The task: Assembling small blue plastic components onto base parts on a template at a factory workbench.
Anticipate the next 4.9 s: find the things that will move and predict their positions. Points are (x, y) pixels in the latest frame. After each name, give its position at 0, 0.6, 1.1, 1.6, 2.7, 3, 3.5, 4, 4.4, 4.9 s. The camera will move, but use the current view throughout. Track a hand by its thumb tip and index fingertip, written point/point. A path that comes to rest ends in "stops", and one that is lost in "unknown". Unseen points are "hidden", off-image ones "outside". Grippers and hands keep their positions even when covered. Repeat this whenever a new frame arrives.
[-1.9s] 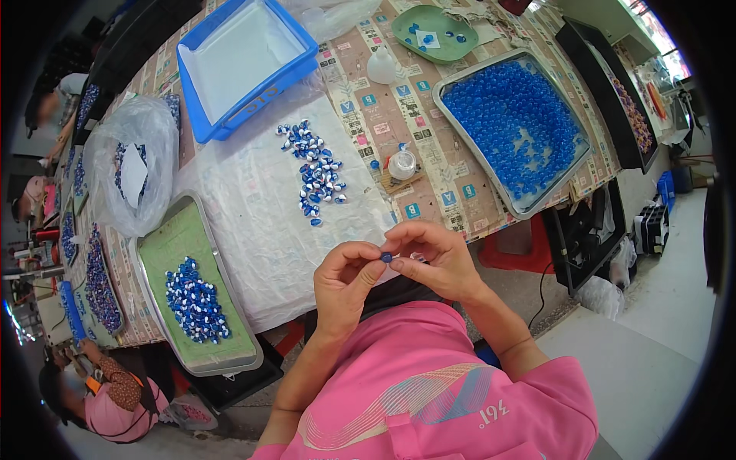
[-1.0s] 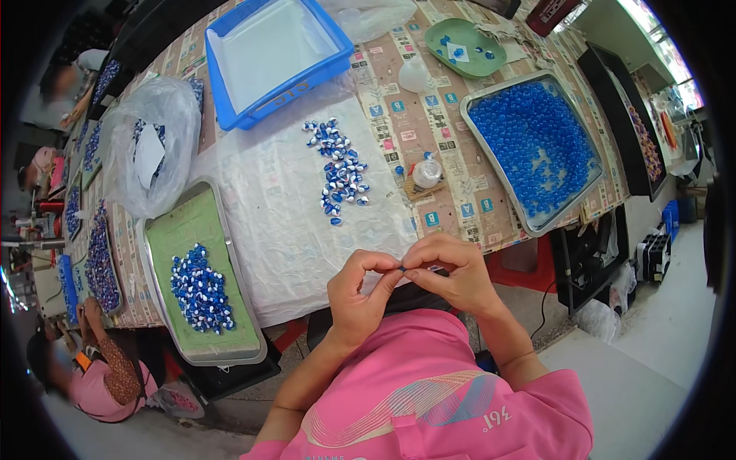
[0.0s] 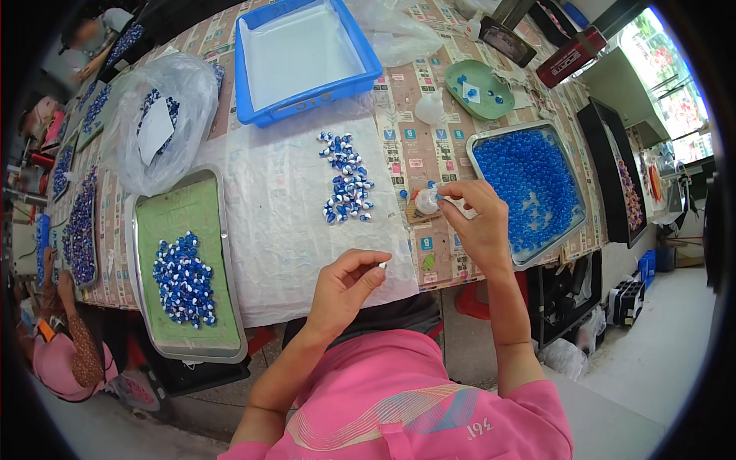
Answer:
translucent blue bead: (438, 197) (418, 252) (416, 265) (418, 275) hidden hidden hidden hidden hidden hidden
blue and white base part: (382, 266) (401, 261) (410, 267) (416, 274) hidden hidden hidden hidden hidden hidden
translucent blue bead: hidden hidden hidden hidden hidden (540, 213) (504, 228) (475, 231) (462, 222) (442, 197)
blue and white base part: hidden hidden hidden hidden hidden hidden hidden (364, 229) (364, 242) (384, 266)
left hand: (380, 271)/(384, 255) (390, 263)/(398, 250) (401, 268)/(409, 255) (405, 276)/(410, 264) (230, 272)/(224, 258) (342, 256)/(340, 235) (369, 233)/(373, 218) (359, 238)/(360, 228) (362, 249)/(365, 235) (378, 271)/(382, 260)
right hand: (446, 204)/(446, 192) (426, 261)/(427, 250) (424, 273)/(426, 264) (428, 281)/(430, 277) (543, 214)/(544, 205) (541, 219)/(543, 208) (501, 237)/(505, 217) (479, 239)/(478, 226) (468, 227)/(466, 216) (447, 203)/(446, 192)

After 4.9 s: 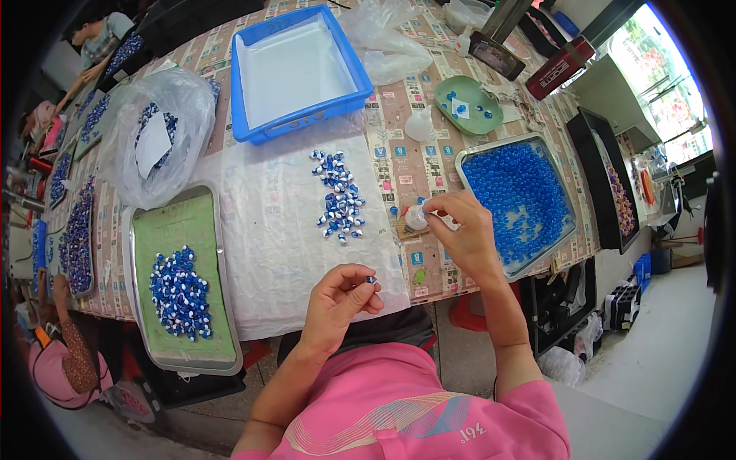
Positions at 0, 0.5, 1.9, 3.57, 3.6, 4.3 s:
translucent blue bead: (427, 213) (407, 254) (407, 287) hidden hidden hidden
blue and white base part: (371, 279) (379, 276) (406, 288) hidden hidden hidden
translucent blue bead: hidden hidden hidden (510, 240) (508, 239) (473, 244)
blue and white base part: hidden hidden hidden (377, 238) (375, 238) (394, 253)
left hand: (366, 284)/(369, 274) (370, 281)/(373, 269) (400, 284)/(397, 278) (367, 244)/(371, 230) (366, 244)/(370, 230) (390, 261)/(392, 247)
right hand: (432, 218)/(430, 208) (419, 257)/(416, 249) (446, 288)/(445, 280) (510, 246)/(514, 234) (507, 247)/(511, 233) (472, 255)/(474, 241)

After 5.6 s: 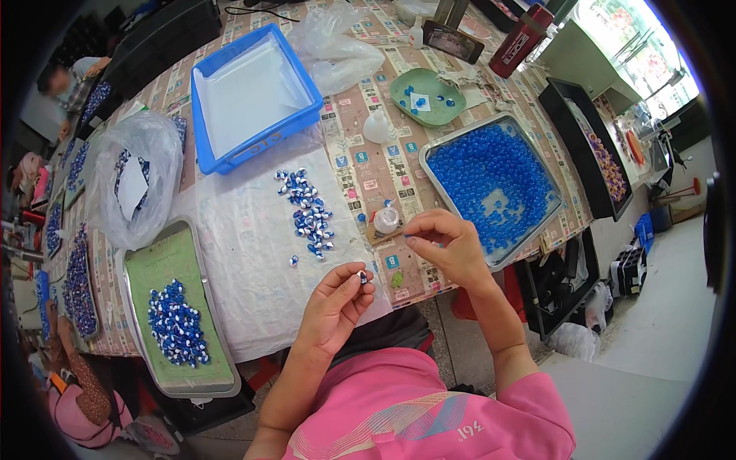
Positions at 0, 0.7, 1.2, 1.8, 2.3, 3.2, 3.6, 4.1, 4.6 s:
translucent blue bead: (406, 236) (383, 223) (362, 276) (371, 283) (370, 287) hidden hidden hidden hidden
translucent blue bead: hidden hidden hidden hidden hidden hidden (463, 222) (388, 240) (374, 218)
blue and white base part: (293, 261) (293, 261) (293, 261) (293, 261) (293, 261) (293, 261) (293, 261) (293, 261) (333, 279)
left hand: (352, 279)/(359, 265) (346, 282)/(351, 269) (350, 281)/(358, 268) (357, 283)/(365, 273) (355, 289)/(360, 280) (186, 321)/(175, 313) (294, 288)/(289, 273) (277, 274)/(273, 262) (316, 289)/(316, 274)
right hand: (409, 247)/(406, 233) (389, 226)/(387, 217) (376, 281)/(372, 273) (385, 286)/(380, 280) (402, 281)/(394, 268) (515, 209)/(515, 198) (468, 228)/(464, 219) (396, 246)/(391, 236) (383, 223)/(378, 214)

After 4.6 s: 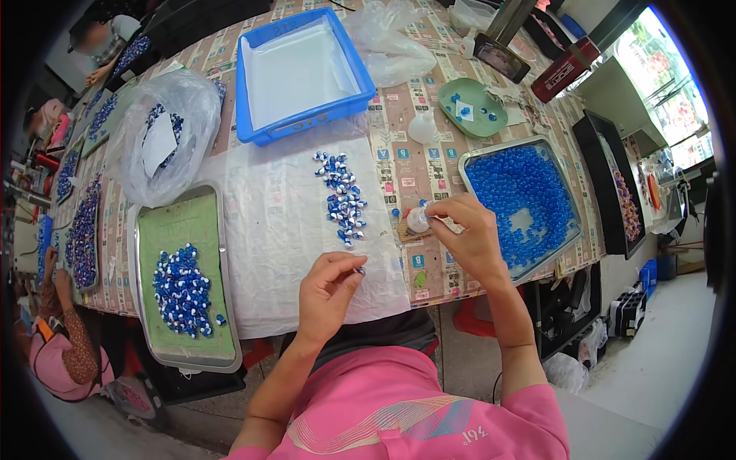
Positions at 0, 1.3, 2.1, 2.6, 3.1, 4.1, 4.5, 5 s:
translucent blue bead: (429, 215) (414, 281) hidden hidden hidden hidden hidden hidden
blue and white base part: (360, 270) (392, 288) hidden hidden hidden hidden hidden hidden
translucent blue bead: hidden hidden hidden hidden (479, 236) (460, 242) (466, 246) (458, 252)
blue and white base part: hidden hidden hidden hidden hidden (369, 243) (383, 251) (397, 269)
left hand: (359, 276)/(362, 260) (403, 287)/(405, 276) (194, 292)/(186, 279) (293, 274)/(288, 257) (373, 256)/(372, 233) (363, 251)/(365, 242) (382, 257)/(382, 244) (391, 274)/(397, 260)
right hand: (436, 221)/(434, 212) (427, 287)/(425, 281) (540, 233)/(540, 225) (533, 232)/(535, 220) (479, 246)/(480, 230) (462, 251)/(459, 234) (470, 255)/(467, 238) (462, 257)/(459, 244)

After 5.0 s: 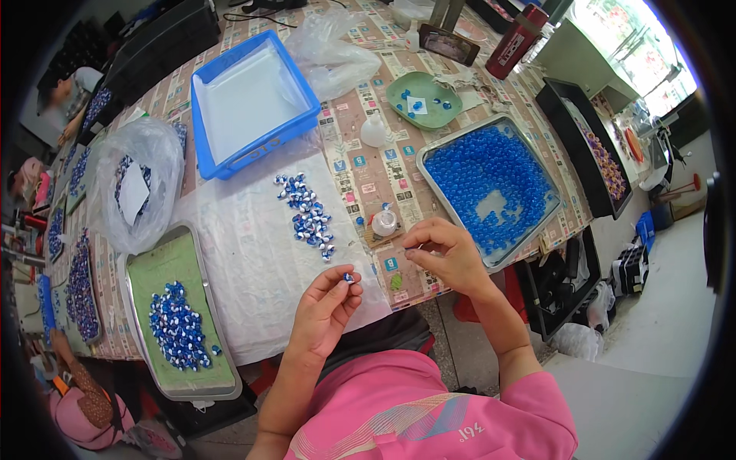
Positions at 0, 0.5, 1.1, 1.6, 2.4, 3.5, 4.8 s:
translucent blue bead: (407, 251) (376, 226) (353, 265) (354, 285) (204, 299) hidden hidden
blue and white base part: (348, 277) (334, 287) (340, 281) (351, 286) (204, 299) hidden hidden
translucent blue bead: hidden hidden hidden hidden hidden (483, 215) (380, 226)
blue and white base part: hidden hidden hidden hidden hidden (351, 253) (337, 283)
left hand: (343, 283)/(348, 268) (323, 290)/(330, 277) (334, 291)/(336, 272) (347, 294)/(349, 278) (203, 306)/(197, 295) (351, 262)/(352, 244) (327, 285)/(330, 275)
right hand: (412, 254)/(407, 242) (383, 231)/(378, 220) (368, 269)/(362, 260) (367, 290)/(361, 284) (501, 201)/(498, 191) (485, 223)/(483, 210) (387, 233)/(383, 221)

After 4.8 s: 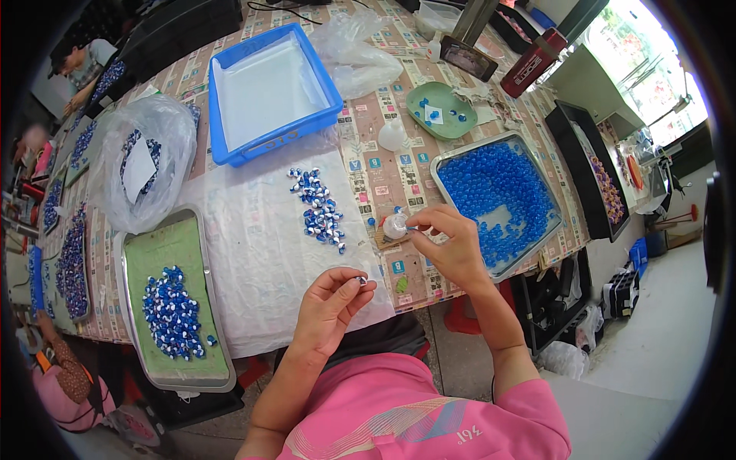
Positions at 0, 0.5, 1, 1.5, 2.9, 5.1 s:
translucent blue bead: (409, 228) (398, 231) (382, 281) (389, 288) hidden hidden
blue and white base part: (362, 279) (361, 279) (379, 281) (387, 288) hidden hidden
translucent blue bead: hidden hidden hidden hidden (501, 218) (414, 229)
blue and white base part: hidden hidden hidden hidden (364, 246) (376, 281)
left hand: (353, 281)/(356, 272) (356, 283)/(360, 271) (370, 286)/(375, 271) (375, 290)/(379, 281) (250, 287)/(244, 274) (371, 285)/(376, 272)
right hand: (414, 235)/(413, 223) (407, 239)/(404, 230) (395, 287)/(390, 279) (404, 292)/(398, 288) (503, 224)/(505, 217) (422, 235)/(419, 223)

